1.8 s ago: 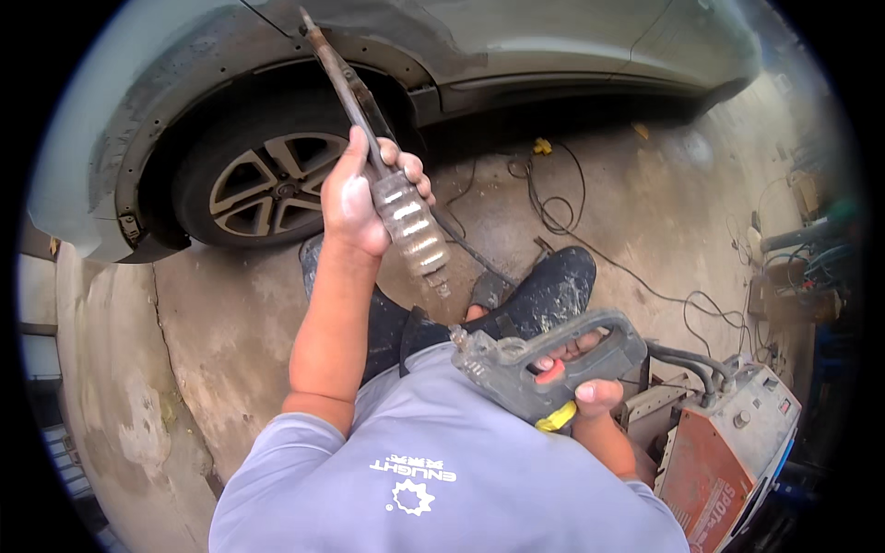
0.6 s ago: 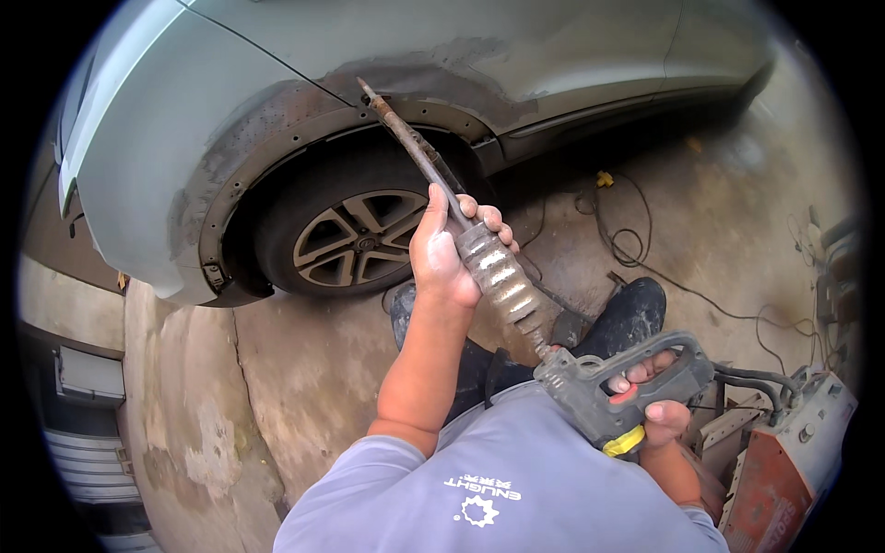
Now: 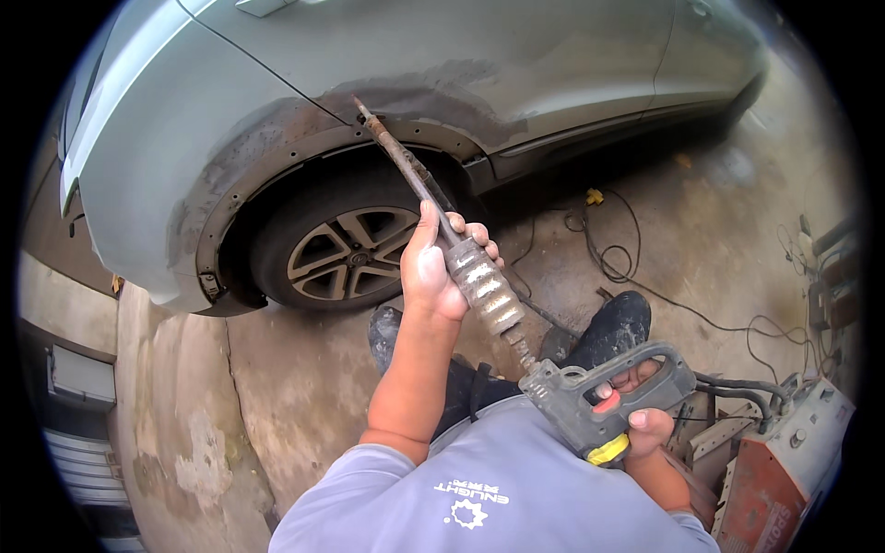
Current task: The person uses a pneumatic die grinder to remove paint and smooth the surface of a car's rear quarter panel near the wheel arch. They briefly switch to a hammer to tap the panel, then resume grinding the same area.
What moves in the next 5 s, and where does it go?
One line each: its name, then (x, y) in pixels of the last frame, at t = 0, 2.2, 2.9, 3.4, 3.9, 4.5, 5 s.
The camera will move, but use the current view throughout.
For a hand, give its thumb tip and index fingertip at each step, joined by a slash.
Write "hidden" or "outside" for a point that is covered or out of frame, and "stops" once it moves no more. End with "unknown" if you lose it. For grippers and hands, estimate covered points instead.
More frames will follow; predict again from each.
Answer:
metal slide hammer with ribbed weight: (465, 257) (457, 271) (460, 263) (449, 276) (452, 281) (453, 274) (458, 272)
left hand: (421, 206)/(454, 228) (420, 212)/(450, 241) (414, 205)/(453, 227) (413, 224)/(440, 251) (418, 228)/(445, 254) (419, 222)/(446, 248) (425, 222)/(453, 247)
right hand: (640, 424)/(642, 368) (629, 420)/(612, 356) (627, 417)/(631, 355) (630, 421)/(628, 360) (627, 423)/(618, 358) (626, 426)/(610, 358) (625, 424)/(629, 376)

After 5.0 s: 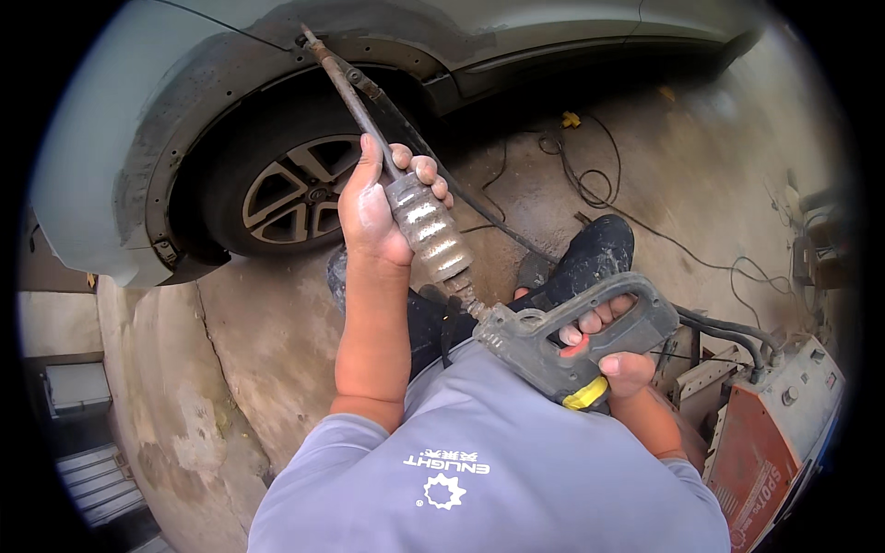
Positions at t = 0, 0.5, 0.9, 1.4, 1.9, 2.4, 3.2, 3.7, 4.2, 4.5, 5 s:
metal slide hammer with ribbed weight: (407, 191) (415, 185) (381, 217) (403, 202) (401, 199) (409, 192) (411, 201) (409, 206) (413, 200) (418, 192) (422, 190)
gray spot welder gun with red trigger: (560, 359) (561, 358) (559, 351) (560, 342) (559, 348) (553, 351) (560, 341) (557, 340) (560, 338) (555, 340) (557, 347)
left hand: (366, 139)/(398, 162) (359, 126)/(398, 145) (351, 157)/(371, 189) (366, 145)/(395, 175) (365, 143)/(395, 170) (369, 138)/(403, 164) (367, 146)/(399, 174) (372, 149)/(402, 180) (377, 142)/(405, 171) (379, 136)/(411, 163) (382, 136)/(415, 161)
right hand: (611, 368)/(615, 311) (613, 373)/(610, 287) (614, 363)/(604, 284) (614, 357)/(604, 277) (612, 365)/(598, 290) (601, 359)/(596, 288) (610, 353)/(607, 283) (608, 348)/(600, 280) (608, 345)/(604, 285) (602, 348)/(603, 301) (604, 359)/(607, 286)

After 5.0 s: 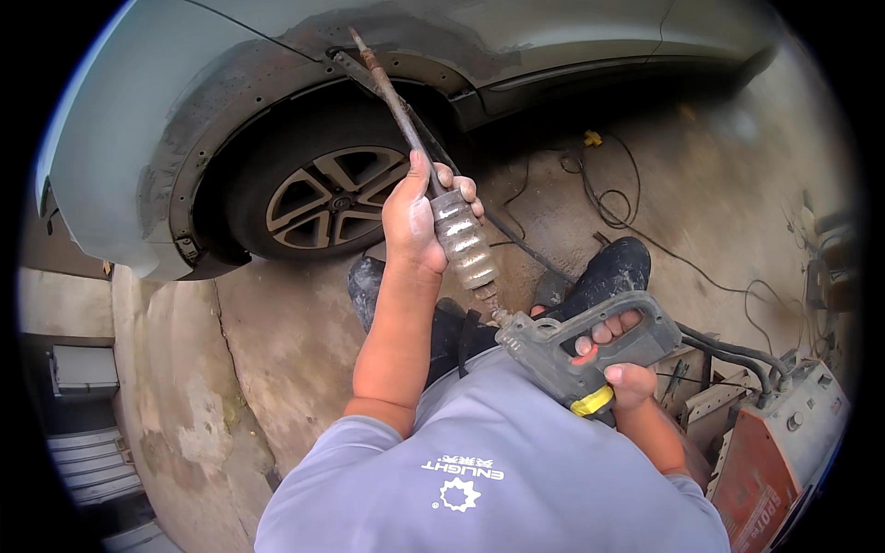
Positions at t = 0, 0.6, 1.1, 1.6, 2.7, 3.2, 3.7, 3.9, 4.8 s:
metal slide hammer with ribbed weight: (448, 207) (438, 201) (437, 220) (432, 219) (429, 181) (417, 230) (431, 220) (430, 220) (437, 203)
left hand: (411, 152)/(442, 179) (401, 152)/(434, 175) (402, 164)/(427, 194) (399, 164)/(425, 192) (396, 135)/(434, 159) (386, 173)/(412, 202) (397, 166)/(425, 197) (398, 167)/(425, 195) (393, 149)/(430, 171)
right hand: (614, 379)/(621, 308) (623, 379)/(634, 332) (617, 363)/(622, 313) (616, 370)/(618, 311) (616, 377)/(622, 311) (615, 368)/(619, 305) (617, 373)/(615, 305) (614, 376)/(605, 306) (608, 377)/(613, 310)

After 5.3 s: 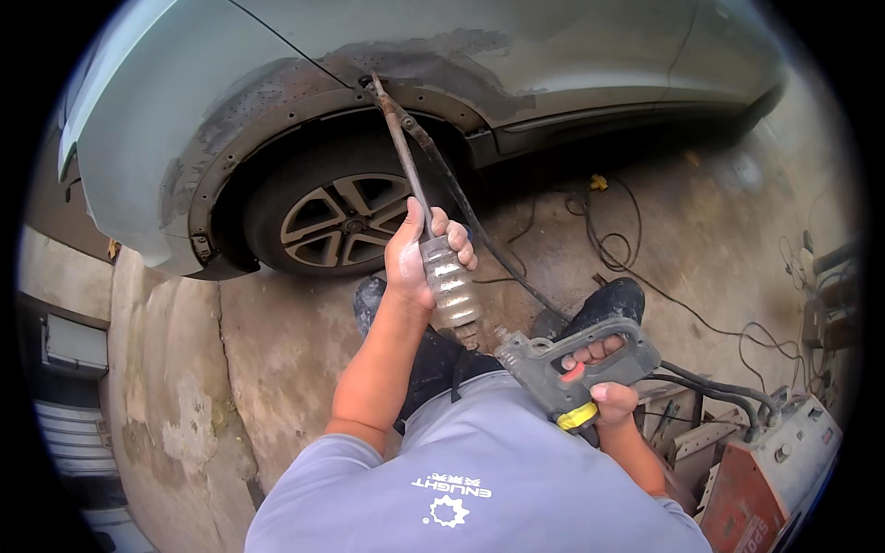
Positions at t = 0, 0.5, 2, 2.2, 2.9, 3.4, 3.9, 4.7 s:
metal slide hammer with ribbed weight: (438, 252) (446, 258) (454, 238) (448, 223) (432, 257) (454, 253) (454, 244) (459, 233)
left hand: (408, 200)/(433, 231) (422, 204)/(442, 235) (422, 190)/(451, 216) (409, 173)/(447, 192) (408, 204)/(425, 232) (432, 198)/(451, 228) (430, 196)/(452, 222) (426, 178)/(455, 203)

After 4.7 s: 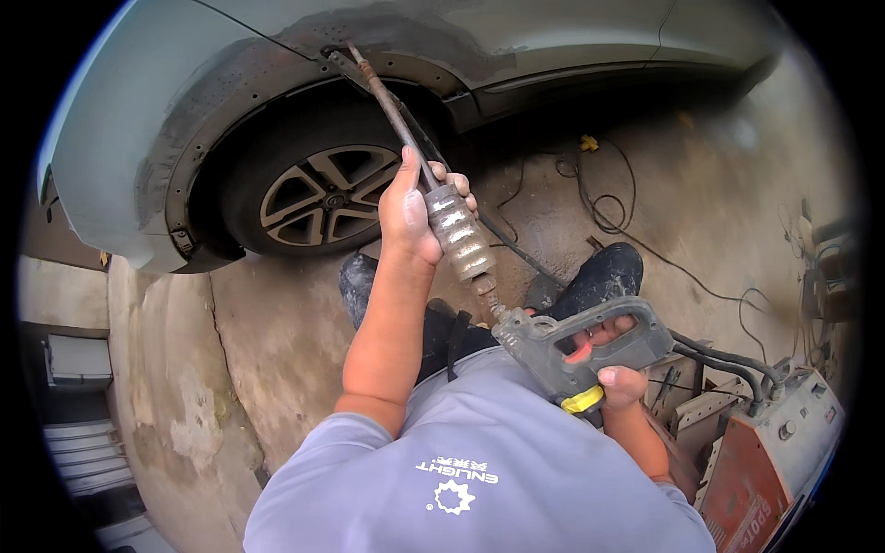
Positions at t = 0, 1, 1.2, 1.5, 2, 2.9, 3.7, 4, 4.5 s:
metal slide hammer with ribbed weight: (442, 202) (443, 228) (440, 227) (441, 215) (447, 205) (449, 206) (438, 217) (438, 213) (451, 203)
gray spot welder gun with red trigger: (564, 362) (565, 355) (563, 355) (567, 355) (567, 361) (582, 358) (567, 354) stops
left hand: (403, 145)/(436, 170) (418, 174)/(437, 206) (413, 172)/(436, 203) (409, 164)/(436, 190) (414, 155)/(443, 180) (416, 152)/(444, 180) (409, 159)/(434, 191) (410, 156)/(436, 188) (419, 151)/(446, 179)
right hand: (604, 379)/(622, 310) (609, 364)/(614, 323) (608, 366)/(613, 319) (611, 369)/(607, 306) (611, 376)/(619, 308) (623, 368)/(630, 315) (612, 361)/(620, 327) (614, 369)/(617, 323) (609, 368)/(612, 308)

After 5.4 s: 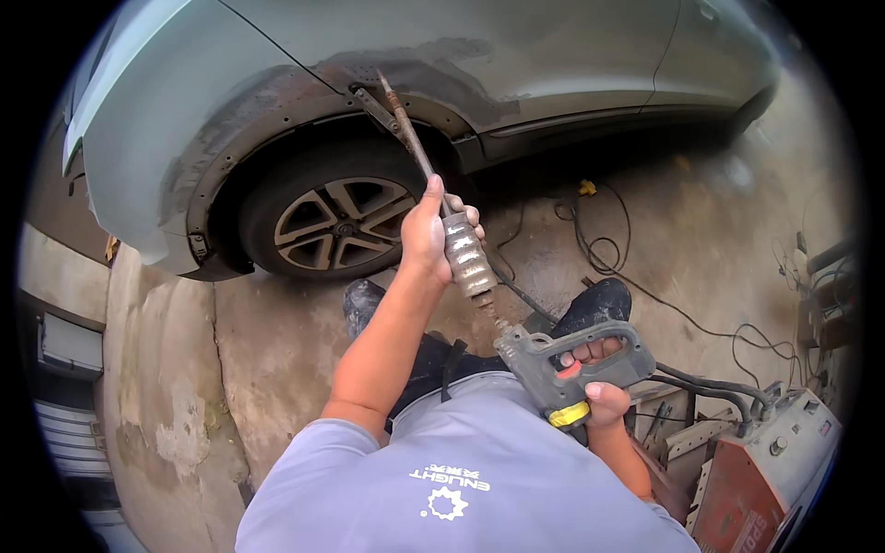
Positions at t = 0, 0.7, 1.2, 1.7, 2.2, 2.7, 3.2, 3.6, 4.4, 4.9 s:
metal slide hammer with ribbed weight: (458, 228) (443, 248) (439, 240) (442, 235) (460, 229) (460, 227) (466, 233) (455, 244) (453, 237) (462, 231)
left hand: (419, 168)/(448, 193) (425, 197)/(440, 227) (421, 190)/(439, 220) (422, 188)/(442, 213) (434, 182)/(456, 206) (428, 172)/(455, 198) (434, 183)/(459, 211) (429, 194)/(451, 224) (431, 188)/(451, 216) (438, 185)/(459, 210)

